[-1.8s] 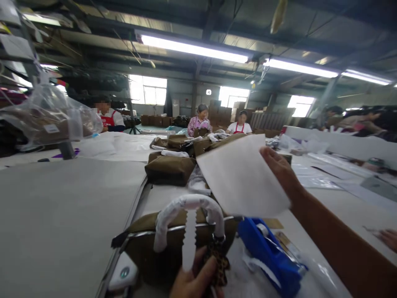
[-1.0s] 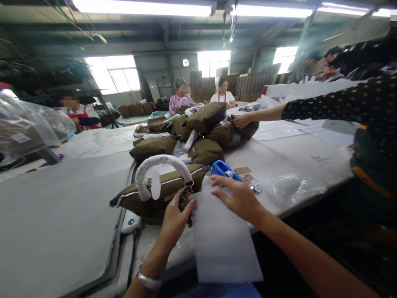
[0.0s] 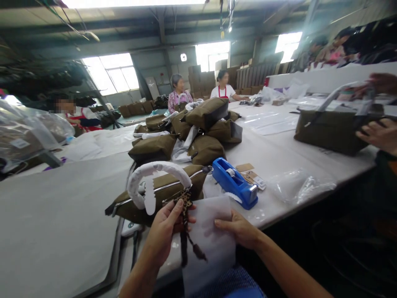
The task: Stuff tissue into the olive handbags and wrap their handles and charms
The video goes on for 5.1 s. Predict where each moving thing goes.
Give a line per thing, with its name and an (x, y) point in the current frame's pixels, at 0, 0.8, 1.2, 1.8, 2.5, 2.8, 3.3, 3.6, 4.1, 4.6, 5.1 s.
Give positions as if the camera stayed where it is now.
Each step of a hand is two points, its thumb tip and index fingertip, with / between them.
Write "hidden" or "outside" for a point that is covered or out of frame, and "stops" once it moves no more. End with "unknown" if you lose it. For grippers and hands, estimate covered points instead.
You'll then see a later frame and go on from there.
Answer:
white wrapping tissue sheet: (208, 244) (191, 218) (197, 220) (202, 222) (194, 221) (188, 222) (190, 206) (189, 204) (185, 203) (187, 238) (187, 234)
leopard-print tassel charm: (186, 211) (189, 209) (193, 208) (195, 208) (190, 208) (185, 202) hidden hidden hidden hidden hidden
left hand: (187, 200)/(190, 204) (193, 206)/(199, 216) (170, 216)/(176, 214) (196, 207)/(196, 204) (192, 210)/(196, 208) (187, 208)/(190, 204) (181, 212)/(182, 196) (181, 209)/(180, 197) (183, 218)/(185, 211) (174, 215)/(179, 209) (189, 209)/(191, 209)
right hand: (213, 223)/(203, 215) (192, 202)/(190, 203) (193, 201)/(189, 196) (215, 193)/(206, 200) (196, 208)/(198, 207) (191, 209)/(194, 209) (188, 203)/(198, 212) (187, 204)/(198, 213) (188, 207)/(194, 214) (189, 201)/(193, 209) (188, 204)/(195, 213)

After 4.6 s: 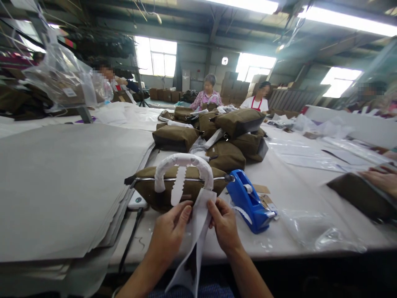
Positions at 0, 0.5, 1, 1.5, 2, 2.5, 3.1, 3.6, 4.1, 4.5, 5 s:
white wrapping tissue sheet: (197, 236) (196, 231) (198, 233) (199, 229) (198, 228) (198, 227) (197, 233) (197, 232) (199, 234) (201, 227) (202, 231)
left hand: (192, 208)/(195, 204) (207, 208)/(204, 208) (209, 211)/(206, 207) (209, 212)/(205, 208) (209, 212)/(204, 206) (210, 211)/(203, 205) (210, 211)/(206, 205) (207, 213)/(205, 208) stops
right hand: (208, 201)/(207, 209) (206, 203)/(208, 214) (216, 201)/(213, 204) (261, 199)/(258, 202) (285, 220)/(278, 222) (280, 235)/(274, 234) (204, 197)/(207, 207) (208, 195)/(214, 212) (220, 199)/(209, 206) (197, 250)/(201, 243) (200, 245)/(201, 251)

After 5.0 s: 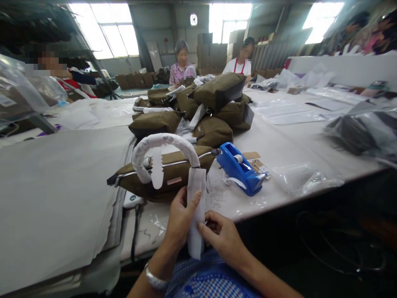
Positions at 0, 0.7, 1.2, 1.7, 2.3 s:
left hand: (199, 191)/(198, 189) (197, 215)/(196, 213) (196, 211)/(194, 211) (197, 211)/(195, 210) (197, 219)/(194, 214)
right hand: (197, 223)/(200, 227) (252, 167)/(251, 167) (269, 169)/(267, 172) (262, 189)/(262, 195) (192, 214)/(196, 219)

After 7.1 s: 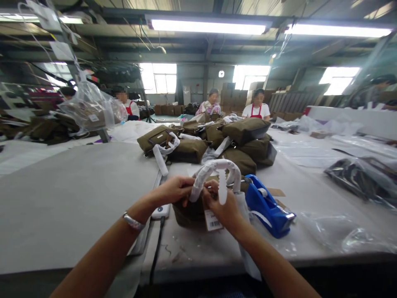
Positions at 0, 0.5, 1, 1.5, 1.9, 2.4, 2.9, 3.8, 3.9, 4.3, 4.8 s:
olive handbag with white-wrapped handles: (202, 205) (203, 191) stops
brown barcode hang tag: (213, 217) (217, 221) (209, 224) (213, 210) (207, 211) (208, 210) (209, 209) (203, 211) (203, 210) (204, 212) (203, 213)
left hand: (199, 191)/(204, 191) (187, 181)/(185, 186) (170, 183)/(166, 181) (202, 199)/(209, 194) (204, 200)/(206, 194) (200, 201)/(203, 197) (199, 201)/(201, 196) (198, 202)/(201, 197) (199, 202)/(201, 198) (199, 204)/(202, 200) (197, 204)/(201, 202)
right hand: (205, 189)/(203, 191) (209, 194)/(206, 194) (206, 204)/(206, 205) (211, 196)/(210, 198) (211, 192)/(208, 192) (210, 194)/(209, 197) (206, 198)/(205, 191) (204, 198)/(205, 196) (204, 198)/(205, 196) (203, 200)/(203, 198) (203, 201)/(201, 200)

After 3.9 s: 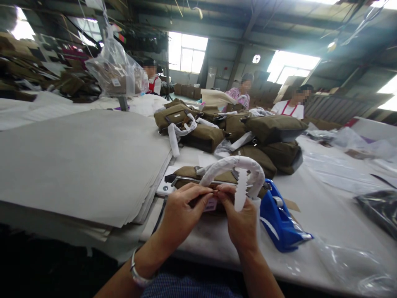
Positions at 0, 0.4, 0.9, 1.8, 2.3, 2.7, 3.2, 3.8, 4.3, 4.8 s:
olive handbag with white-wrapped handles: (216, 184) (216, 184) (216, 184) (214, 191) (216, 192) (211, 191) (209, 186) (207, 189) (206, 186) (280, 147)
white wrapping tissue sheet: (257, 217) (257, 217) (257, 217) (250, 236) (248, 193) (219, 175) (222, 177) (216, 190) (219, 181) (320, 155)
brown barcode hang tag: (211, 203) (211, 205) (210, 206) (198, 178) (198, 178) (198, 178) (198, 178) (198, 178) (198, 178) (277, 124)
left hand: (211, 195)/(215, 192) (211, 197)/(214, 194) (208, 196)/(213, 196) (188, 188)/(177, 170) (185, 170)/(185, 174) (213, 173)/(217, 166) (198, 155)/(199, 143) (202, 162)/(203, 155) (181, 171)/(177, 166) unknown
right hand: (218, 192)/(218, 190) (216, 194)/(215, 192) (216, 195)/(213, 194) (259, 195)/(264, 181) (245, 168)/(246, 157) (232, 178)/(216, 167) (229, 129)/(225, 121) (206, 164)/(209, 152) (235, 187)/(241, 181) (354, 186)/(366, 164)

